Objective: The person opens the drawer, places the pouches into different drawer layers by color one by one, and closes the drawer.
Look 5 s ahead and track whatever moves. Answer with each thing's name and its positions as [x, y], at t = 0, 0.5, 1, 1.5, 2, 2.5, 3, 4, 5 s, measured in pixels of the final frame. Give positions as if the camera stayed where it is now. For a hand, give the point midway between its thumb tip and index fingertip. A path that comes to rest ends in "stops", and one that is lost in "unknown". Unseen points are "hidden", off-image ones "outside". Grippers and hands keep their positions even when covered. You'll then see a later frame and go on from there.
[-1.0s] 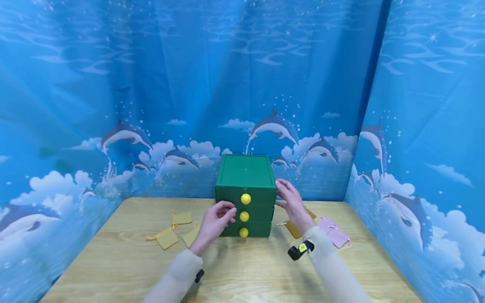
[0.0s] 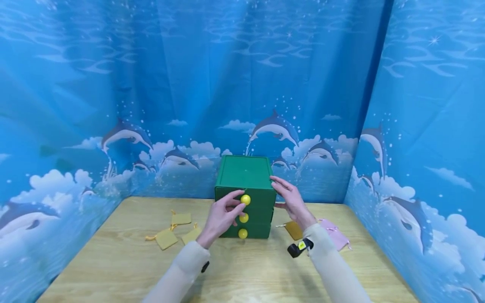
green drawer with yellow knob: [246, 198] [246, 198] [246, 199] [246, 200] [245, 202] [246, 204] [245, 206] stops
left hand: [245, 198] [247, 200] [248, 200] [248, 202] [248, 204] [248, 208] [248, 213] [250, 223] [219, 217]

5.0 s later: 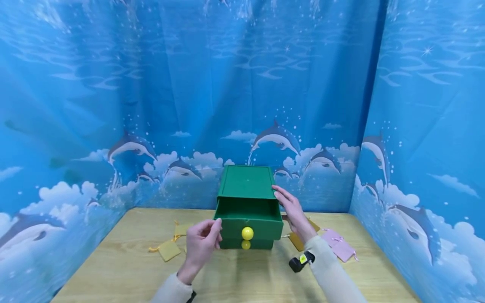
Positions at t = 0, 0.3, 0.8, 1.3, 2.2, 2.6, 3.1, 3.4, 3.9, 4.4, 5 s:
yellow drawstring pouch: [196, 248] [196, 248] [196, 248] [196, 248] [196, 248] [196, 248] [197, 249] [197, 248] [197, 243] [199, 223] [198, 214]
left hand: [221, 227] [202, 222] [199, 223] [195, 228] [189, 243] [189, 247] [190, 250] [189, 250] [191, 243] [192, 218] [191, 208]

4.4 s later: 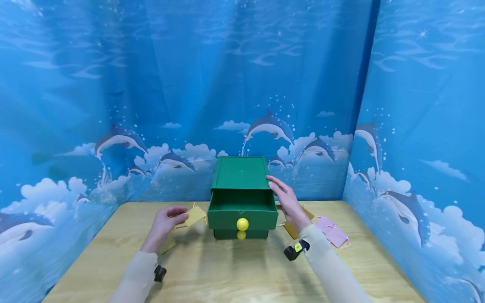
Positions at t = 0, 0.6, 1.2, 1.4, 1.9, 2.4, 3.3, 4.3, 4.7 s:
yellow drawstring pouch: [193, 216] [192, 207] [192, 193] [193, 191] [202, 189] [220, 197] [230, 206] stops
left hand: [187, 211] [185, 201] [184, 188] [184, 186] [192, 185] [214, 191] [224, 199] [214, 194] [203, 199]

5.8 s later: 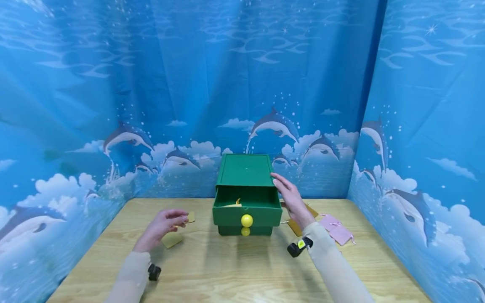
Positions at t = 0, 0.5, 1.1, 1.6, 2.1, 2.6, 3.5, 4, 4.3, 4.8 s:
yellow drawstring pouch: [171, 240] [171, 240] [171, 240] [172, 238] [173, 236] [171, 235] [181, 202] [192, 194] [197, 189] [203, 188]
left hand: [187, 215] [172, 221] [165, 228] [163, 235] [163, 237] [166, 232] [171, 202] [182, 195] [187, 194] [196, 193]

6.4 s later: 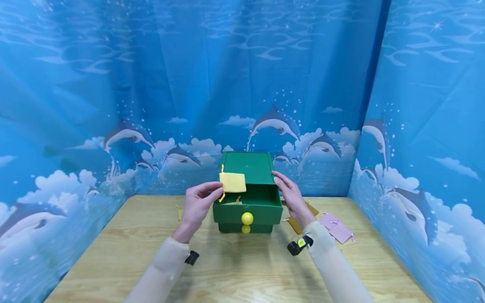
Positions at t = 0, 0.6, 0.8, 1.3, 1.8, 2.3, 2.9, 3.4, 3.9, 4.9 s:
yellow drawstring pouch: [233, 183] [244, 194] [245, 196] [245, 199] [242, 202] stops
yellow drawstring pouch: [181, 214] [181, 214] [181, 214] [181, 214] [181, 214] [181, 214] [181, 214] [181, 214] [181, 214] [192, 225]
left hand: [222, 187] [232, 195] [234, 197] [235, 197] [234, 197] [223, 190] [206, 189] [194, 197] [184, 208] [187, 225]

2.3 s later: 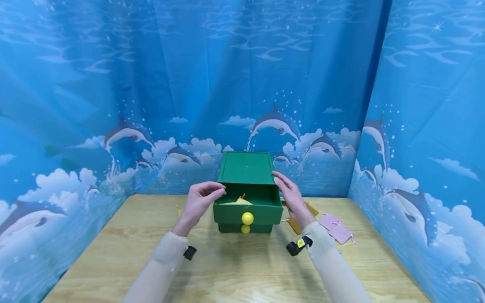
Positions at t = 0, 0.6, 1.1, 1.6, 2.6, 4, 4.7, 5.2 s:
yellow drawstring pouch: [180, 213] [180, 213] [180, 213] [180, 213] [191, 223] [202, 210] [198, 194] [201, 183]
left hand: [223, 189] [206, 188] [194, 197] [184, 208] [187, 224] [192, 211] [190, 195] [191, 187]

